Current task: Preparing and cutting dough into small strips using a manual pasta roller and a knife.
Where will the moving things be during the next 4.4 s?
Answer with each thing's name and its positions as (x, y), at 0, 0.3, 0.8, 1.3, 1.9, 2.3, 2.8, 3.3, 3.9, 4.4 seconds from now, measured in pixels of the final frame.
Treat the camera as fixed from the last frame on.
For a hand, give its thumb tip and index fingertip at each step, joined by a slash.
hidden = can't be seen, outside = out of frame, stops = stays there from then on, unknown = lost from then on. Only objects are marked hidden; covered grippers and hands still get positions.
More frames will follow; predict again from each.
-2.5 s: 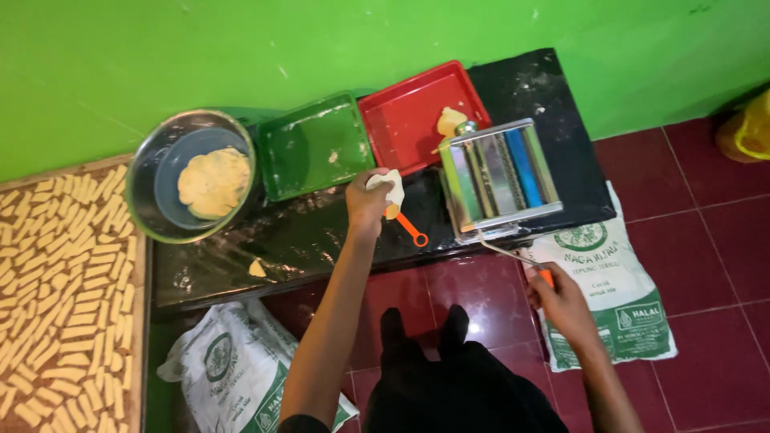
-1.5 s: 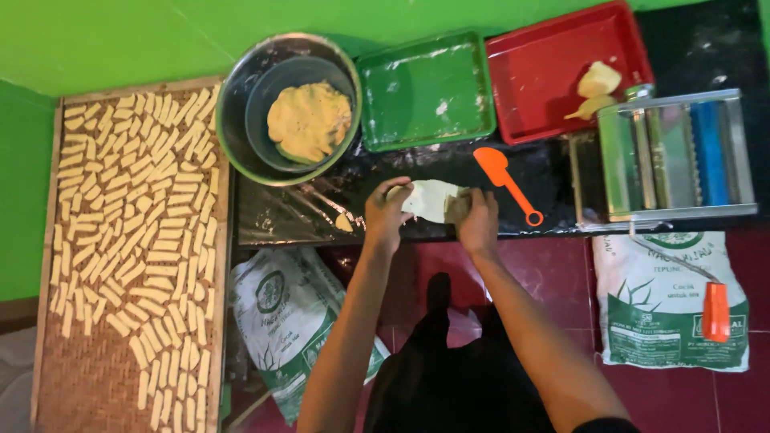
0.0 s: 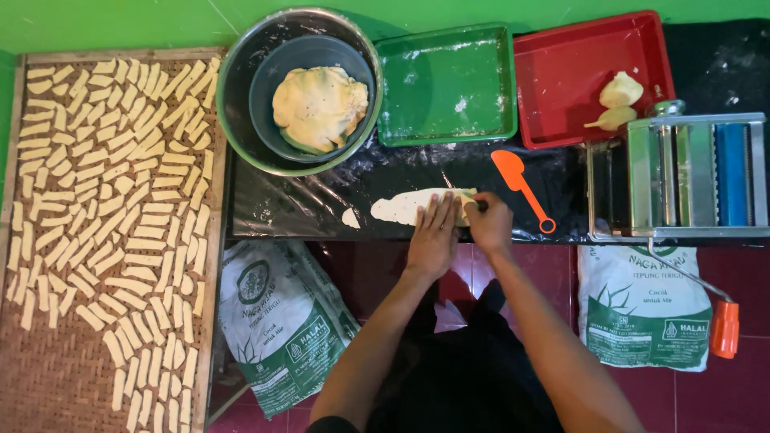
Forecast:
flattened dough sheet: (421, 207) (443, 206) (445, 208) (445, 209) (460, 208) (458, 210) (455, 211) (446, 211) stops
left hand: (452, 233)/(456, 201) (465, 234)/(466, 201) (462, 229)/(460, 204) (382, 215)/(374, 208) (433, 215)/(434, 205) (438, 237)/(420, 204) (434, 234)/(422, 205) (425, 234)/(415, 210) (414, 223)/(405, 210) (408, 234)/(412, 220)
right hand: (468, 207)/(472, 201) (510, 203)/(508, 197) (512, 211)/(521, 206) (518, 216)/(520, 209) (515, 217)/(520, 211) (509, 214)/(518, 209) (508, 213)/(513, 207) (472, 219)/(475, 204) (456, 243)/(464, 207) (485, 234)/(479, 220)

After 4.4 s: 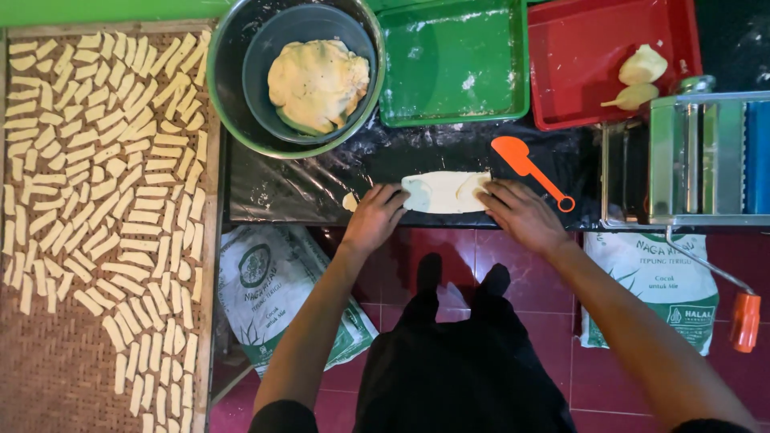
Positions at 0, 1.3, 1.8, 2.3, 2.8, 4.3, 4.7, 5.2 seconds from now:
flattened dough sheet: (446, 191) (445, 189) (450, 184) (447, 184) (447, 174) stops
small dough scrap: (349, 202) (349, 202) (349, 202) (349, 202) (354, 196) (454, 208) (447, 198) (419, 184)
left hand: (404, 211)/(409, 196) (400, 185)/(401, 181) (446, 203)/(434, 168) (434, 197)/(427, 167) (367, 204)/(362, 193) (453, 204)/(448, 195) (452, 197)/(453, 192) (433, 183)/(436, 174)
right hand: (486, 210)/(479, 196) (495, 177)/(496, 176) (459, 218)/(459, 178) (465, 216)/(466, 177) (495, 181)/(494, 160) (459, 213)/(460, 205) (452, 209)/(452, 192) (433, 187)/(433, 180)

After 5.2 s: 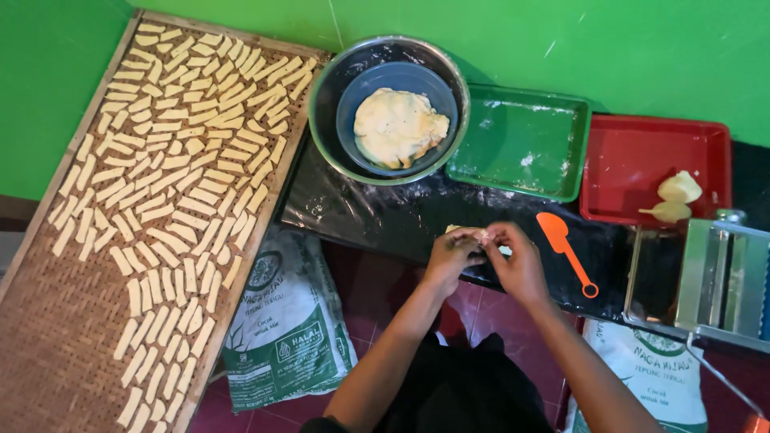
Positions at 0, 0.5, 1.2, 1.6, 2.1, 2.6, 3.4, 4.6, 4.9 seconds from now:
flattened dough sheet: (472, 236) (472, 236) (472, 236) (472, 236) (495, 237) (492, 236) (599, 249) (732, 258) (733, 263)
orange-grip crank handle: (740, 387) (740, 387) (740, 387) (740, 387) (740, 387) (740, 387) (740, 387) (729, 407) (652, 360)
small dough scrap: (482, 236) (469, 209) hidden hidden hidden hidden hidden hidden hidden
left hand: (479, 240)/(483, 233) (469, 210)/(469, 202) (413, 126)/(415, 119) (422, 133)/(417, 125) (467, 231)/(457, 209) (466, 238)/(461, 225) (582, 252)/(566, 234) (767, 259)/(749, 232) outside/(750, 235)
right hand: (484, 242)/(486, 237) (478, 227)/(473, 210) (526, 281)/(521, 271) (537, 266)/(533, 255) (528, 245)/(539, 247) (523, 242)/(530, 237) (649, 256)/(659, 251) (681, 378)/(673, 370) (627, 348)/(617, 348)

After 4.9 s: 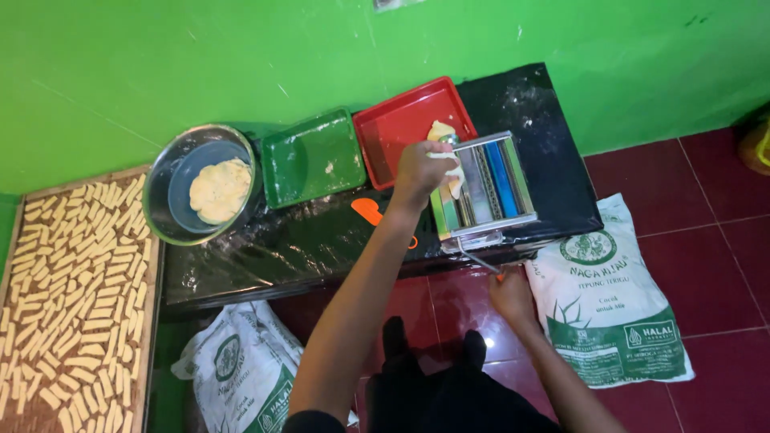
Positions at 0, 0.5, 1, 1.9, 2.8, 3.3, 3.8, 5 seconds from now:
flattened dough sheet: (452, 172) (451, 172) (448, 172) (446, 175) (445, 179) (446, 177) (446, 183) (443, 187)
orange-grip crank handle: (502, 279) (453, 288) (429, 305) (521, 277) (425, 295) (452, 292) (518, 277) (423, 296)
left hand: (458, 160)/(449, 147) (461, 164)/(451, 148) (454, 168)/(449, 149) (447, 177)/(442, 153) (446, 182)/(444, 159) (448, 181)/(446, 158) (440, 182)/(439, 164) (438, 187)/(437, 165)
right hand: (493, 280)/(497, 285) (441, 283)/(441, 297) (411, 284)/(414, 291) (508, 272)/(512, 275) (413, 290)/(415, 303) (435, 285)/(439, 302) (504, 276)/(507, 273) (414, 295)/(417, 301)

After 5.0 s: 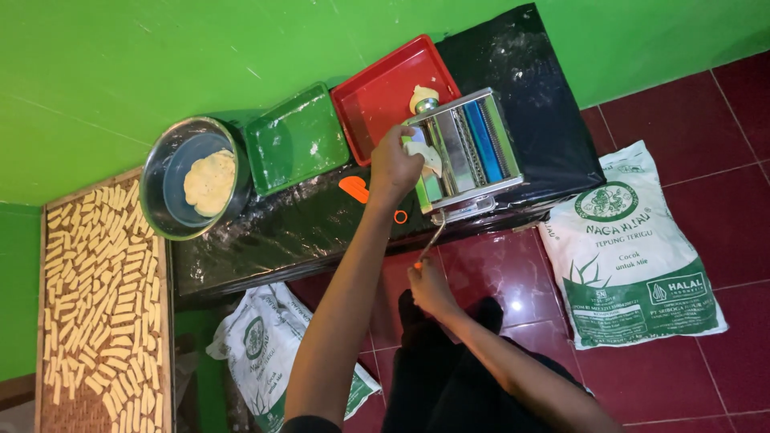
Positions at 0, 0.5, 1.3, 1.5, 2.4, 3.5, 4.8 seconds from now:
orange-grip crank handle: (419, 271) (426, 271) (504, 243) (483, 250) (405, 267) (487, 247) (438, 259)
left hand: (419, 157)/(417, 133) (420, 158)/(417, 136) (416, 160)/(411, 140) (416, 162)/(410, 145) (427, 160)/(420, 146) (425, 161)/(420, 149) (418, 150)/(410, 158)
right hand: (412, 269)/(416, 275) (411, 265)/(420, 279) (491, 242)/(497, 239) (473, 247)/(478, 253) (397, 266)/(398, 278) (477, 245)/(481, 252) (421, 258)/(426, 273)

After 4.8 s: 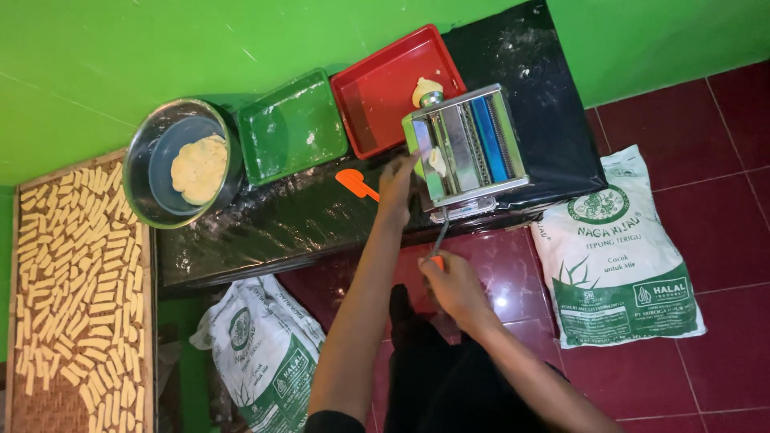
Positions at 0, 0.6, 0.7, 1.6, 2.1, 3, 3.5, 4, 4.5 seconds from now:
orange-grip crank handle: (438, 267) (514, 248) (511, 247) (414, 284) (453, 273) (484, 255) (421, 278) (431, 277) (526, 253)
left hand: (419, 151)/(410, 158) (433, 156)/(430, 160) (437, 154)/(432, 157) (428, 148)/(436, 158) (423, 139)/(435, 145) (415, 135)/(436, 151) (417, 139)/(436, 151) (414, 137)/(430, 149) (408, 141)/(437, 154)
right hand: (421, 266)/(425, 280) (499, 247)/(501, 248) (498, 244)/(500, 245) (401, 268)/(401, 283) (438, 269)/(442, 281) (477, 253)/(481, 261) (413, 275)/(415, 285) (422, 277)/(421, 286) (517, 254)/(513, 260)

